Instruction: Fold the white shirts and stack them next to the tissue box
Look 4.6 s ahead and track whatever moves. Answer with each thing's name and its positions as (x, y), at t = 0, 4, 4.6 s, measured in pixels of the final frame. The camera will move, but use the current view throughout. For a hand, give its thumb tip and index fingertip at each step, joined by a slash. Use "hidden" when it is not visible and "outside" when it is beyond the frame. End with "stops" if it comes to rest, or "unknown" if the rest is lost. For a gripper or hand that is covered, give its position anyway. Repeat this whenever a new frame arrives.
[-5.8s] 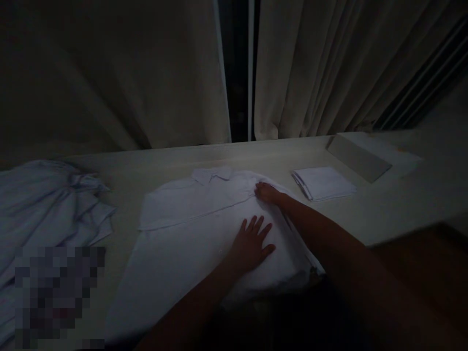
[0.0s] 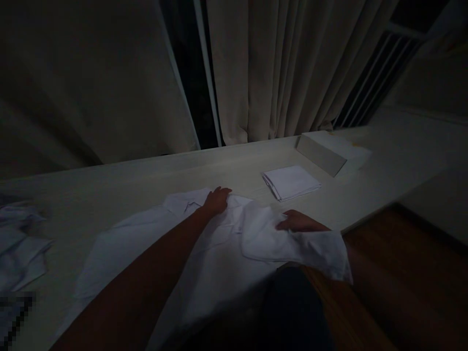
white collared shirt: (201, 261) (179, 276) (187, 274)
left hand: (229, 201)/(234, 193) (96, 257)/(97, 259) (100, 269)/(92, 267)
right hand: (280, 222)/(281, 221) (259, 230)/(256, 225) (261, 227)/(260, 224)

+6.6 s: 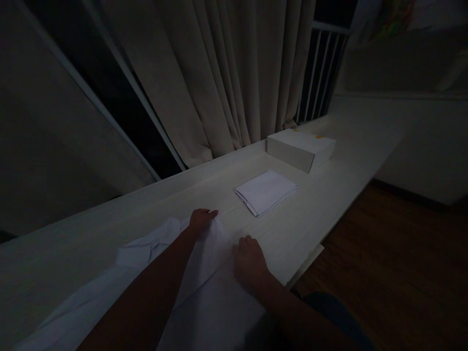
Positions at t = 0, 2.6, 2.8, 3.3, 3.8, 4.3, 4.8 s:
white collared shirt: (186, 288) (168, 344) (162, 349) (168, 337) outside outside (162, 341)
right hand: (238, 256)/(235, 252) (204, 269)/(210, 252) (198, 273)/(205, 248) (199, 271)/(212, 242) outside/(49, 336) outside/(60, 304) (215, 247)/(220, 228)

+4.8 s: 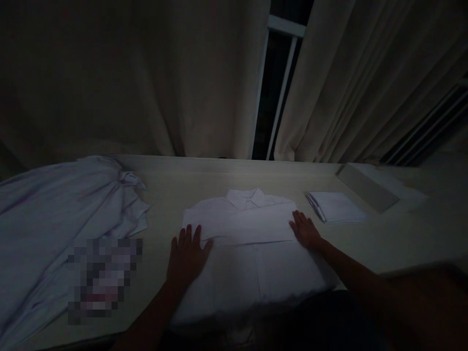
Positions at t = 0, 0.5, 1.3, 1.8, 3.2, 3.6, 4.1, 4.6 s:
white collared shirt: (250, 253) (249, 255) (247, 247) (247, 243) (248, 247) (250, 243) (254, 248) (250, 259)
left hand: (211, 243)/(200, 227) (211, 242)/(200, 225) (214, 218)/(204, 205) (216, 209)/(206, 198) (220, 265)/(212, 244) (259, 260)/(256, 241) (237, 274)/(226, 255) (188, 331)/(187, 330)
right hand: (290, 221)/(292, 212) (303, 233)/(301, 222) (293, 212)/(292, 204) (288, 204)/(289, 197) (315, 255)/(316, 243) (334, 274)/(336, 265) (325, 274)/(329, 265) (333, 312)/(326, 306)

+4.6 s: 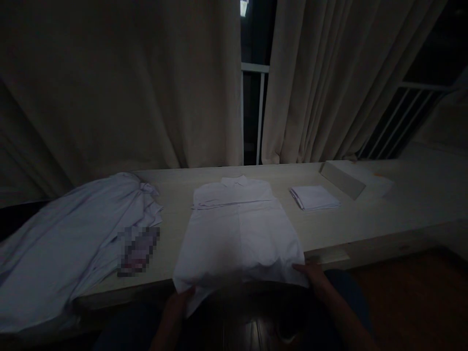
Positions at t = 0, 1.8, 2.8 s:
white collared shirt: (238, 236) (241, 275) (241, 273)
left hand: (194, 284)/(194, 287) outside outside
right hand: (296, 265)/(294, 265) outside/(286, 346) outside

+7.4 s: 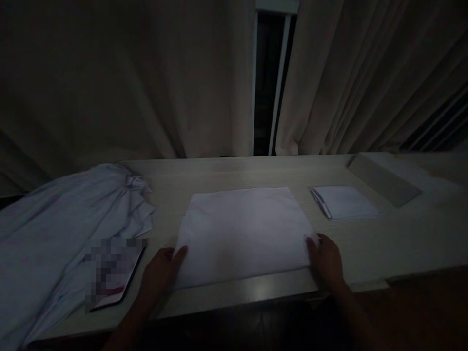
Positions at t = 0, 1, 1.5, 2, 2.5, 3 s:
left hand: (184, 248)/(175, 253) (195, 216)/(186, 223) unknown
right hand: (311, 240)/(318, 234) (320, 242)/(319, 246) (318, 242)/(319, 248) (319, 243)/(319, 249) (320, 244)/(320, 249) (316, 247)/(317, 245)

